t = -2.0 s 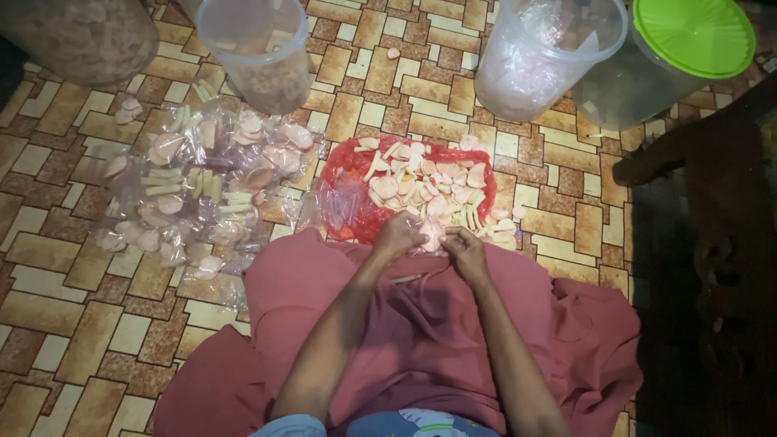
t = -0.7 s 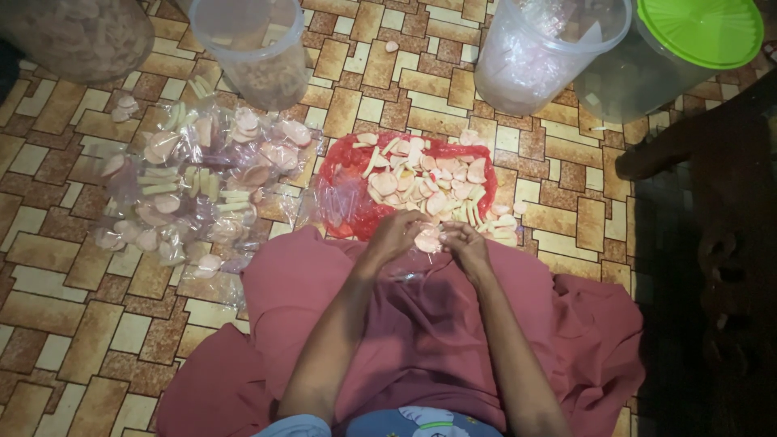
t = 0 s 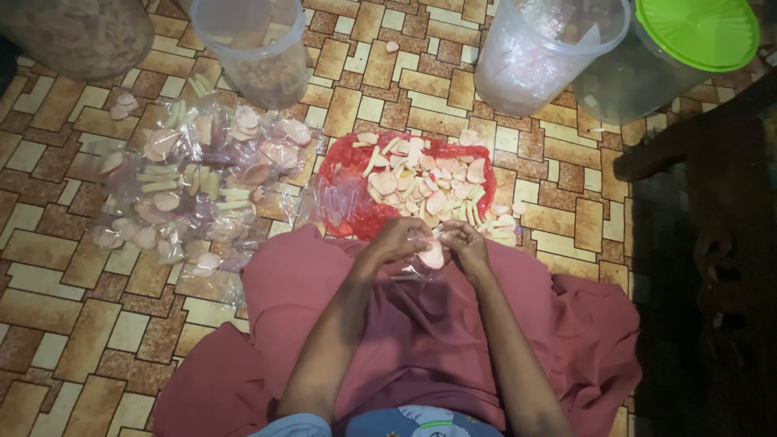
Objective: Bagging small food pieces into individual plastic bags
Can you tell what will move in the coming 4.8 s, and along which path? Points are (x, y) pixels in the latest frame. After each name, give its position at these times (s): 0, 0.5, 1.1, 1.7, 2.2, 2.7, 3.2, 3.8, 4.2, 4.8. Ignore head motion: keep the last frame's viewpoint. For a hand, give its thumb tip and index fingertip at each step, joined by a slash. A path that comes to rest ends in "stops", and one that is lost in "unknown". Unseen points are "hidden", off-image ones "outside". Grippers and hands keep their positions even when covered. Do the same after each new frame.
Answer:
small clear plastic bag of pink slices: (430, 254) (430, 260) (426, 259) (432, 246) (436, 233) (430, 236) (433, 229) (398, 190) stops
left hand: (427, 250)/(430, 235) (428, 251)/(428, 244) (424, 249)/(426, 238) (430, 241)/(426, 219) (427, 231)/(418, 201) (421, 237)/(420, 224) (420, 230)/(421, 219) (383, 196)/(379, 193) (384, 192)/(379, 192) (389, 195)/(383, 191)
right hand: (442, 237)/(445, 222) (441, 239)/(443, 225) (434, 247)/(430, 236) (441, 240)/(447, 237) (454, 233)/(457, 231) (448, 238)/(453, 232) (452, 237)/(455, 236) (472, 224)/(479, 220) (457, 217)/(455, 207) (429, 211)/(441, 207)

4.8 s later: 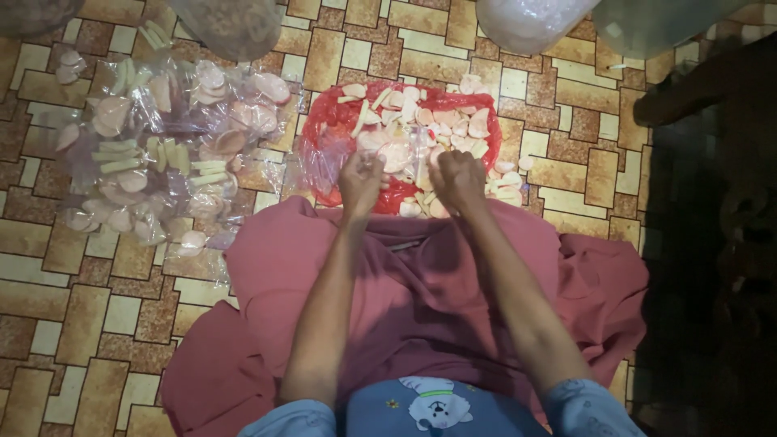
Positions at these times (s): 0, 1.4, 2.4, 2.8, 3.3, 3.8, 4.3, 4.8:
small clear plastic bag of pink slices: (396, 155) (407, 171) (428, 178) (429, 184) (426, 185) (425, 190) (424, 197) (411, 214)
left hand: (380, 159)/(373, 154) (391, 176)/(387, 164) (410, 187)/(404, 176) (413, 195)/(411, 182) (408, 189)/(403, 183) (400, 189)/(402, 183) (403, 193)/(404, 187) (413, 197)/(413, 193)
right hand: (425, 173)/(439, 168) (457, 189)/(459, 182) (446, 190)/(449, 183) (447, 186)/(450, 179) (447, 199)/(448, 186) (441, 197)/(444, 187) (445, 193)/(447, 192) (435, 201)/(434, 196)

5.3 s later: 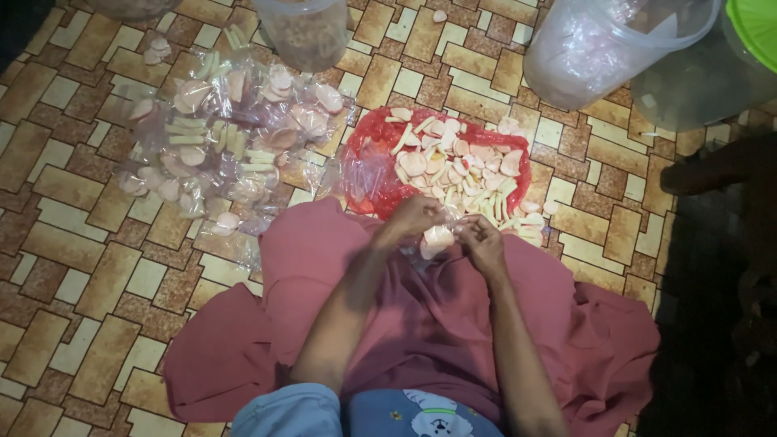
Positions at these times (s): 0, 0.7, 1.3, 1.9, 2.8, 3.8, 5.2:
small clear plastic bag of pink slices: (437, 239) (437, 242) (436, 241) (439, 234) (350, 121) (337, 131) (316, 135)
left hand: (448, 219)/(445, 214) (448, 218)/(447, 215) (443, 218)/(443, 218) (437, 211)/(439, 212) (332, 141)/(330, 141) (346, 133)/(338, 122) (333, 160)/(320, 151)
right hand: (457, 229)/(460, 220) (456, 230)/(457, 225) (458, 232)/(460, 234) (467, 221)/(466, 227) (475, 217)/(473, 220) stops

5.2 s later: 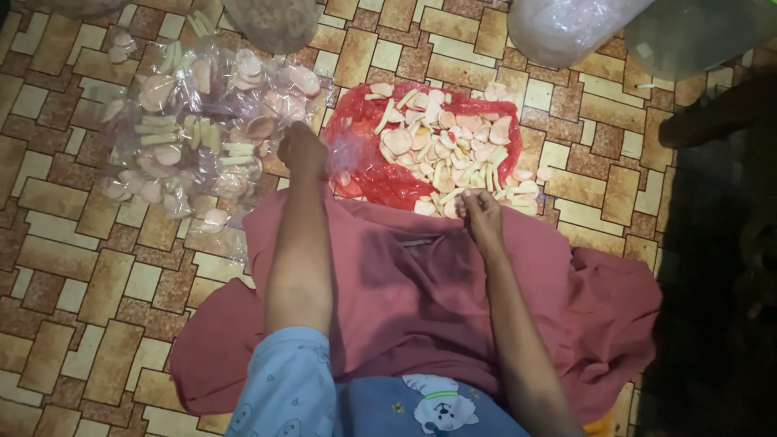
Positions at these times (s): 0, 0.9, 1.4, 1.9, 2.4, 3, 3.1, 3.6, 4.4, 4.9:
small clear plastic bag of pink slices: (295, 119) (282, 123) (293, 145) (288, 159) stops
small clear plastic bag: hidden hidden hidden (356, 152) (353, 149) (440, 198) (438, 197) (415, 192) (402, 179) (443, 182)
left hand: (315, 144)/(302, 135) (258, 126)/(257, 122) (273, 138)/(279, 129) (273, 182)/(263, 169) (335, 162)/(352, 127) (419, 194)/(434, 176) (418, 190)/(426, 167) (406, 184)/(403, 180) (389, 167)/(384, 161) (420, 168)/(425, 159)
right hand: (464, 192)/(462, 195) (465, 194)/(463, 197) (464, 194)/(462, 198) (465, 194)/(462, 197) (460, 196)/(457, 195) (455, 198)/(454, 193) (463, 194)/(462, 186) (488, 202)/(491, 192) (468, 202)/(471, 193) (456, 198)/(455, 186)

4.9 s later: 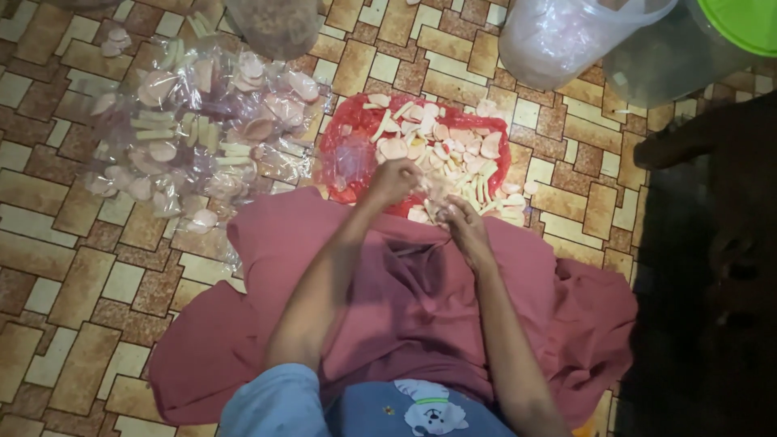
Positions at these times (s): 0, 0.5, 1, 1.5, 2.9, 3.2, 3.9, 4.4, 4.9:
small clear plastic bag: (435, 192) (441, 198) (447, 198) (447, 197) (443, 199) (441, 204) (441, 206) (444, 212) (440, 215)
left hand: (415, 176)/(420, 168) (419, 171)/(417, 161) (398, 150)/(397, 140) (385, 166)/(384, 151) (440, 200)/(432, 161) (425, 195)/(430, 184) (412, 189)/(413, 175) (443, 212)/(443, 209) (441, 215)/(438, 215)
right hand: (449, 207)/(448, 196) (448, 210)/(451, 201) (450, 209)/(452, 203) (451, 207)/(453, 202) (448, 206)/(448, 202) (448, 210)/(447, 206) (448, 210)/(447, 207) (443, 214)/(443, 213) (437, 220)/(440, 219)

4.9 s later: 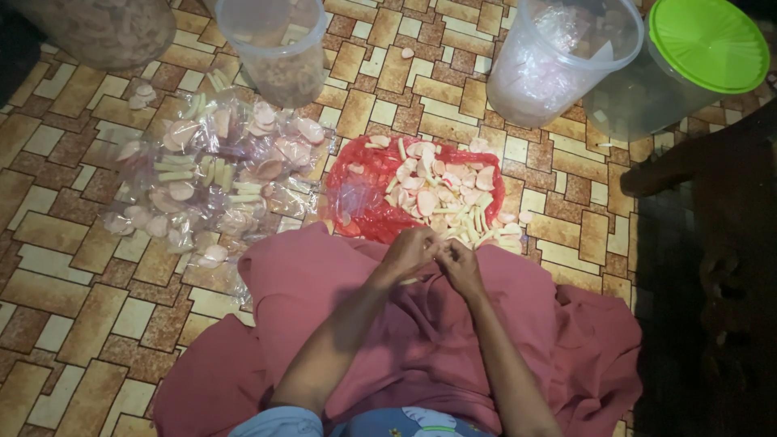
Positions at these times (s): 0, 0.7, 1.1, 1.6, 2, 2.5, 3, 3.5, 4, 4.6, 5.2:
small clear plastic bag: (439, 248) (443, 245) (441, 245) (442, 242) (437, 239) (444, 243) (442, 243) (438, 244) (441, 244) (443, 242) (418, 202)
left hand: (440, 245)/(437, 245) (435, 242)/(428, 241) (439, 249)/(432, 248) (433, 234)/(431, 211) (420, 222)/(426, 203) (441, 244)/(445, 226) (439, 247)/(444, 232) (437, 240)/(441, 232) (436, 247)/(437, 238) (434, 245)/(437, 235) (404, 206)/(407, 202)
right hand: (436, 252)/(439, 251) (445, 243)/(454, 244) (446, 248)/(441, 243) (443, 249)/(448, 237) (444, 246)/(449, 230) (445, 244)/(445, 234) (445, 247)/(444, 236) (444, 247)/(442, 237) (444, 247)/(441, 238) (445, 247)/(442, 238) (449, 235)/(446, 225)

